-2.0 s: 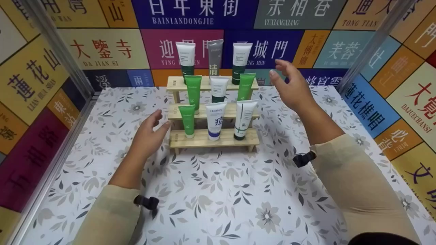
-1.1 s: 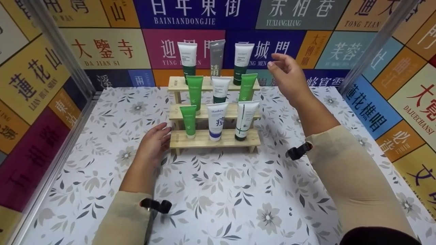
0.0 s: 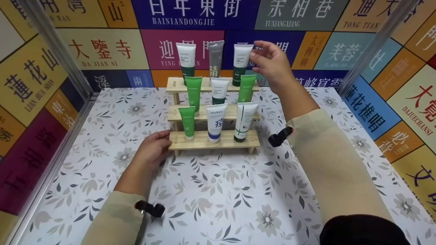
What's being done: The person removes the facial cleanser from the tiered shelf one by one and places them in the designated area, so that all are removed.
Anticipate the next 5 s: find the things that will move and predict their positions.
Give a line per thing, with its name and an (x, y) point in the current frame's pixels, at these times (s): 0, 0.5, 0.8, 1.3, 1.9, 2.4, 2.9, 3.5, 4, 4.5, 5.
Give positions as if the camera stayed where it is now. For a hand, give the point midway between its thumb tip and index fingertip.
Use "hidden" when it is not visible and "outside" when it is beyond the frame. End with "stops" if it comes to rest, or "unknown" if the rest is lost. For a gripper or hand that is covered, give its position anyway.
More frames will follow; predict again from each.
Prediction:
white and dark green cleanser tube: (240, 65) (240, 65) (242, 65) (259, 62) (277, 78) (277, 101) (274, 117) (271, 125) (270, 128) (271, 130) (271, 131)
right hand: (256, 47) (253, 50) (256, 50) (276, 47) (292, 62) (288, 85) (284, 101) (279, 109) (277, 112) (278, 116) (280, 117)

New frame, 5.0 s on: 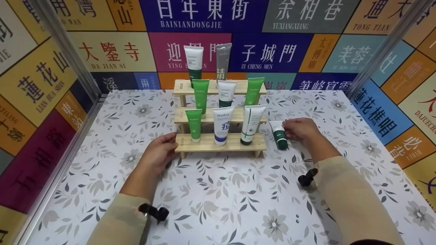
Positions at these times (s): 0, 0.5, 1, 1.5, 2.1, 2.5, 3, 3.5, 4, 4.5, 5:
gray cleanser tube: (223, 64) (223, 64) (223, 64) (223, 64) (223, 64) (223, 64) (223, 64) (223, 64) (232, 63) (254, 61) (282, 68)
right hand: (287, 120) (289, 113) (289, 94) (281, 79) (271, 56) (256, 44) (240, 44) (232, 49) (243, 48) (267, 46) (295, 53)

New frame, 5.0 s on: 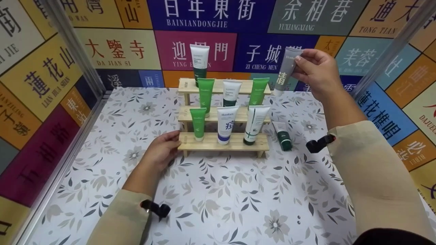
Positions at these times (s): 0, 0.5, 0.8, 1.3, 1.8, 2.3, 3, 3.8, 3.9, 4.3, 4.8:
gray cleanser tube: (287, 69) (298, 88) (303, 101) (302, 120) (301, 130) (297, 133) stops
right hand: (300, 54) (312, 72) (315, 85) (313, 101) (308, 112) (303, 116) (299, 118) (301, 120) (301, 121) (304, 122) (305, 118)

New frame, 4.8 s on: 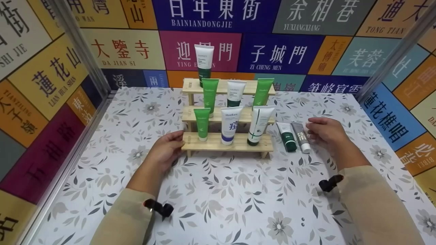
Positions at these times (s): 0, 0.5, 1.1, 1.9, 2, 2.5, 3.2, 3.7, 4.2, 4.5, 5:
white and dark green cleanser tube: (204, 65) (204, 65) (204, 65) (204, 65) (204, 65) (204, 65) (204, 65) (204, 65) (204, 66) (206, 66) (220, 55)
right hand: (310, 119) (308, 107) (300, 90) (274, 72) (269, 70) (246, 60) (224, 48) (219, 52) (215, 53) (217, 52) (233, 40)

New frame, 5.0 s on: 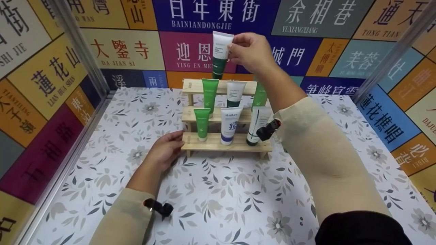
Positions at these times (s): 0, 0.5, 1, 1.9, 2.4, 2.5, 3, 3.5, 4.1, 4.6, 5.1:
white and dark green cleanser tube: (220, 56) (257, 45) (295, 65) (314, 116) (316, 129) (315, 132) (312, 135) (311, 136) stops
right hand: (233, 42) (274, 31) (312, 53) (327, 102) (325, 114) (323, 115) (319, 120) (317, 123) (322, 125) (322, 116) (311, 108)

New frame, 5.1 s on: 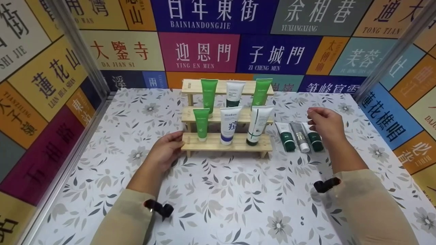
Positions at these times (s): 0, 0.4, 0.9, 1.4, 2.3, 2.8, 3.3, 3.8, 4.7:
bright green cleanser tube: (260, 94) (260, 94) (260, 94) (260, 94) (260, 94) (277, 96) (302, 100) (325, 115) (330, 133)
right hand: (311, 107) (299, 101) (287, 93) (282, 84) (272, 83) (289, 84) (317, 89) (339, 102) (336, 115)

